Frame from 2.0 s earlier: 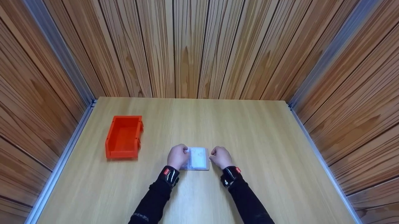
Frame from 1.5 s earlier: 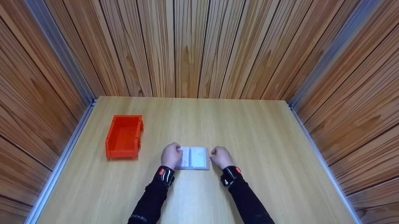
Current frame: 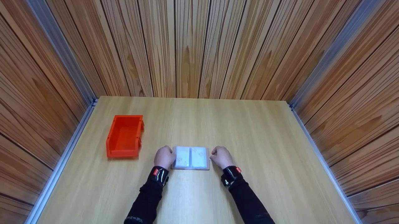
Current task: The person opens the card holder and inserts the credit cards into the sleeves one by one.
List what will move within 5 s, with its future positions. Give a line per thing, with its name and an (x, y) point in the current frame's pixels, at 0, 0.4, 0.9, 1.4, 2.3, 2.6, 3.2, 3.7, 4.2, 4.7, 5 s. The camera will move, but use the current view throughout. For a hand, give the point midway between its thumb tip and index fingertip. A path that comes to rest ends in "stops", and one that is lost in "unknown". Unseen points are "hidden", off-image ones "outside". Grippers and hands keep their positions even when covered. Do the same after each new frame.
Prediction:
pink card holder with clear sleeves: (191, 158) (191, 158) (191, 158) (191, 158) (195, 158) (196, 158) (199, 158) stops
left hand: (175, 154) (176, 155) (176, 154) (177, 151) (186, 147) (188, 147) (193, 147) (198, 150) (202, 154) (203, 156) (204, 158)

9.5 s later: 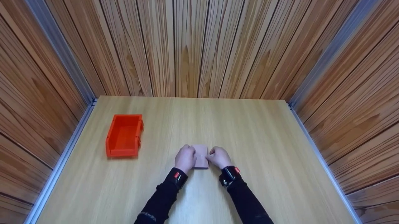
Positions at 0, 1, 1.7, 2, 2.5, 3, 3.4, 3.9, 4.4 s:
right hand: (212, 157) (217, 151) (222, 154) (223, 155) (220, 155) (214, 154) (210, 154) (207, 154) (206, 155)

